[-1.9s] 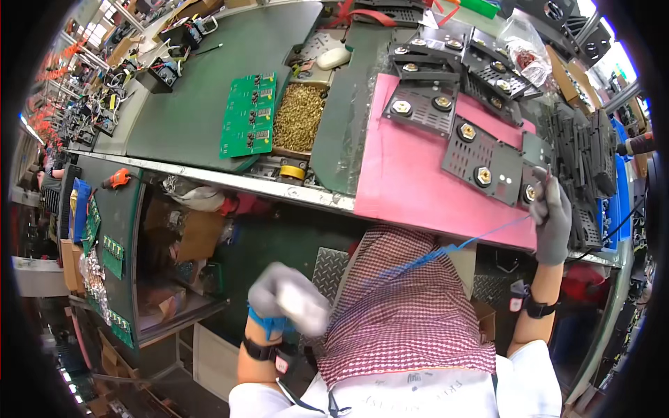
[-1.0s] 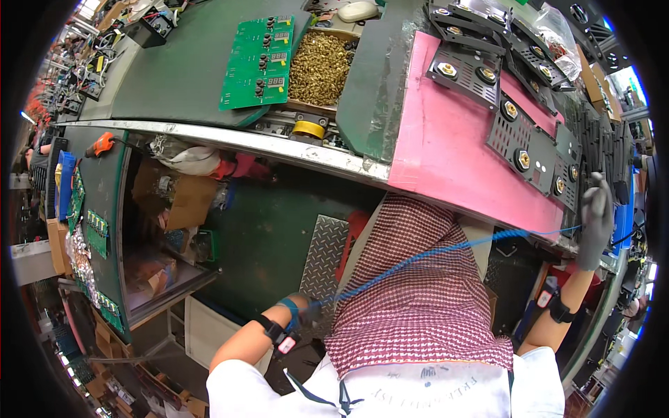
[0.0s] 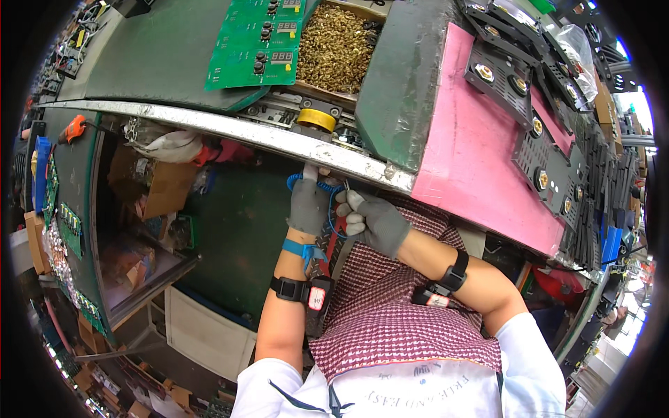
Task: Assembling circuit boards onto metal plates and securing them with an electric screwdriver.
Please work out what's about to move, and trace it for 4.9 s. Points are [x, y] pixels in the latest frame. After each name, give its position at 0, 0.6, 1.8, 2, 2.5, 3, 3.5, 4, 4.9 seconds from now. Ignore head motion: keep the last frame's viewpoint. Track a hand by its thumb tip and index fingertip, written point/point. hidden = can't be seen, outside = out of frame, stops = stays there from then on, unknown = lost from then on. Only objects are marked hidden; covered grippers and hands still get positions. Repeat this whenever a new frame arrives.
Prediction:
blue coiled cord: [326, 188] [299, 181] [420, 227] [474, 250] hidden hidden hidden hidden hidden
black vented metal plate: [541, 164] [541, 164] [541, 164] [541, 164] [541, 164] [541, 164] [541, 164] [505, 179] [533, 199]
black vented metal plate: [573, 188] [573, 188] [573, 188] [573, 188] [573, 188] [573, 188] [573, 188] [565, 206] [536, 205]
left hand: [313, 165]/[327, 165] [311, 161]/[324, 181] [579, 66]/[508, 1] unknown
right hand: [352, 191]/[340, 200] [336, 183]/[326, 192] [440, 344]/[432, 327] [491, 350]/[501, 335] [544, 339]/[545, 317] [558, 281]/[558, 261] [545, 253]/[547, 221] [547, 238]/[546, 233] [561, 210]/[560, 210]

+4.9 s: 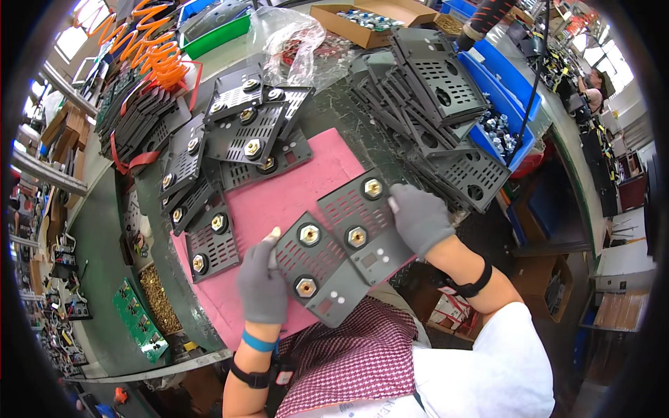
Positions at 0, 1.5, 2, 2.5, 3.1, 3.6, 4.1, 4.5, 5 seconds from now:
black vented metal plate: [366, 225] [376, 202] [386, 228] [385, 232] [390, 226] [383, 228] stops
black vented metal plate: [212, 242] [272, 305] [266, 300] stops
black vented metal plate: [183, 155] [183, 155] [183, 155] [188, 157] [235, 347] [212, 331] stops
black vented metal plate: hidden hidden hidden hidden [173, 176] [173, 176] [168, 175] [93, 261] [143, 303]
black vented metal plate: [193, 204] [193, 204] [193, 204] [193, 204] [193, 204] [193, 204] [188, 200] [146, 177] [230, 239]
left hand: [270, 249]/[273, 232] [274, 256]/[271, 234] [147, 244]/[157, 246] [166, 170]/[165, 165] [232, 325]/[239, 319] [156, 299]/[150, 289] [169, 194]/[174, 199] [99, 294]/[98, 273] [149, 279]/[152, 271]
right hand: [394, 198]/[396, 196] [317, 223]/[310, 216] [367, 189]/[344, 192] [368, 194]/[349, 187] [367, 189]/[348, 184] [232, 217]/[240, 219] [196, 191]/[201, 197] [164, 108]/[169, 99] [191, 224]/[195, 219]

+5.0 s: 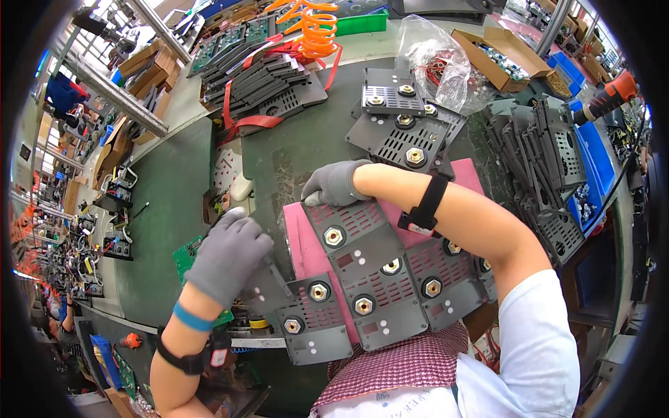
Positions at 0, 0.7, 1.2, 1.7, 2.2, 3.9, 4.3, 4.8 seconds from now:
black vented metal plate: [261, 282] [278, 247] stops
black vented metal plate: [399, 140] [397, 140] [469, 167] [308, 160] [470, 170] [488, 192] stops
black vented metal plate: [412, 173] [412, 173] [412, 173] [412, 173] [412, 173] [436, 204] [425, 215] [425, 215]
black vented metal plate: [393, 94] [393, 94] [393, 94] [393, 94] [393, 94] [382, 123] [342, 146] [320, 164]
black vented metal plate: [443, 118] [443, 118] [443, 118] [443, 118] [443, 118] [400, 90] [351, 100] [328, 128]
black vented metal plate: hidden hidden [436, 123] [243, 149] [262, 184] [265, 179] stops
left hand: [252, 251]/[259, 243] [243, 225]/[234, 217] [242, 247]/[240, 237] [238, 179]/[257, 167] [239, 190]/[235, 181] [441, 261]/[455, 238] [432, 282]/[442, 250] [378, 327]/[386, 292]
right hand: [309, 205]/[309, 200] [430, 134]/[433, 140] [492, 129]/[490, 136] [287, 101]/[281, 88] [431, 126]/[420, 122] [424, 129]/[421, 123] [391, 163]/[385, 152] [363, 112]/[354, 116]

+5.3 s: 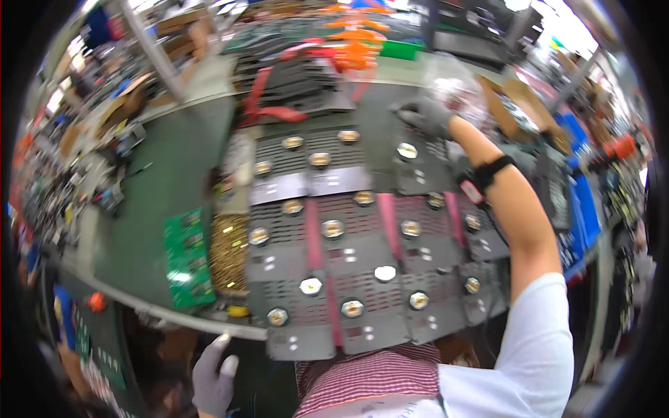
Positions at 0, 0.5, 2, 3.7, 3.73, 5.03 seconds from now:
black vented metal plate: [421, 162] [402, 163] stops
green circuit board: [189, 259] [190, 257] [393, 392] [355, 392] [340, 395] [336, 379]
green circuit board: hidden hidden hidden [353, 400] [353, 400] [369, 333]
left hand: [236, 358]/[229, 339] [179, 256]/[164, 249] [376, 404]/[352, 391] [341, 405]/[330, 375] [339, 401]/[327, 372] [344, 408]/[328, 359]
right hand: [403, 115]/[398, 110] [429, 158]/[414, 138] [408, 382]/[397, 370] [373, 392]/[347, 377] [371, 390]/[347, 375] [362, 400]/[339, 367]

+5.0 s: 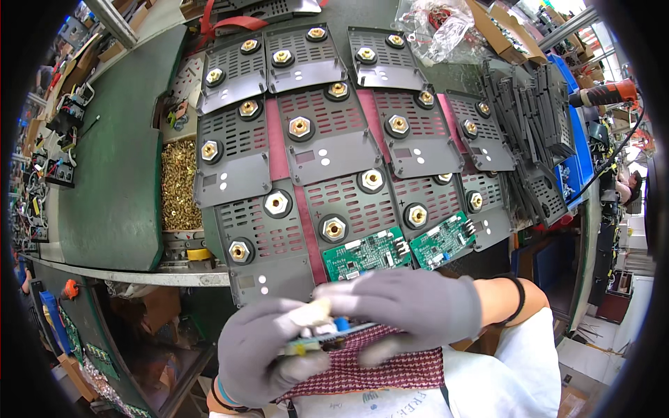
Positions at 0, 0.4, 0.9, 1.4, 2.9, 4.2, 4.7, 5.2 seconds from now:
green circuit board: [324, 336] [267, 313] [203, 285] [207, 310] [222, 175] [228, 175] stops
green circuit board: hidden hidden [309, 155] [322, 153] hidden [332, 148] stops
green circuit board: hidden hidden hidden hidden hidden [125, 276] [248, 388] [284, 374]
left hand: [342, 375]/[309, 304] [285, 333]/[232, 279] [191, 295]/[175, 256] [200, 312]/[191, 279] [182, 343]/[174, 317] [172, 353]/[159, 318] outside/[216, 399] [271, 383]/[258, 364]
right hand: [363, 359]/[326, 315] [315, 301]/[281, 264] [342, 193]/[311, 147] [344, 172]/[327, 136] [266, 186]/[241, 149] [221, 383]/[182, 327] [312, 368]/[278, 368] [317, 366]/[292, 362]

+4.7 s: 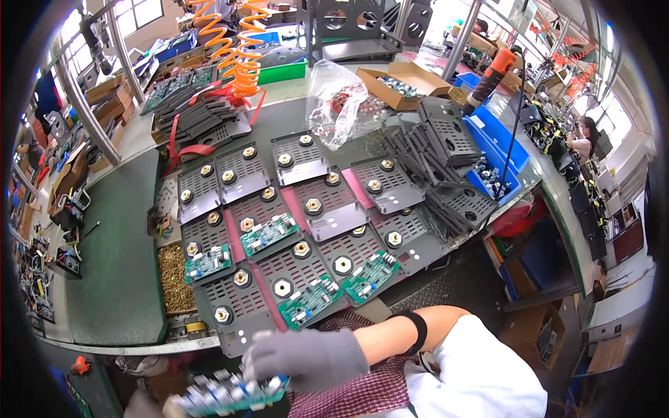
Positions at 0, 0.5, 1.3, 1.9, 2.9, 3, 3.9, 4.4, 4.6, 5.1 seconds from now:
green circuit board: [230, 395] [263, 394] [221, 403] [236, 386] [279, 317] [279, 318] [260, 289] [251, 327] [244, 300] [261, 333]
green circuit board: hidden hidden hidden hidden [325, 224] [325, 225] [329, 210] stops
green circuit board: hidden hidden hidden hidden hidden hidden hidden [284, 326] [375, 218] [379, 181]
left hand: outside/[206, 403] [255, 402]/[245, 393] [201, 407]/[212, 407] [236, 394]/[225, 372] [253, 312]/[248, 308] [251, 312]/[247, 309] [265, 302]/[240, 272] [222, 311]/[218, 294] [241, 306]/[223, 293] [259, 338]/[242, 322]
right hand: [281, 383]/[251, 379] [288, 385]/[264, 378] [259, 340]/[237, 325] [275, 389]/[248, 363] [347, 228]/[327, 211] [346, 230]/[328, 212] [296, 297]/[259, 272] [299, 305]/[266, 268] [371, 238]/[375, 198] [387, 196]/[380, 167]

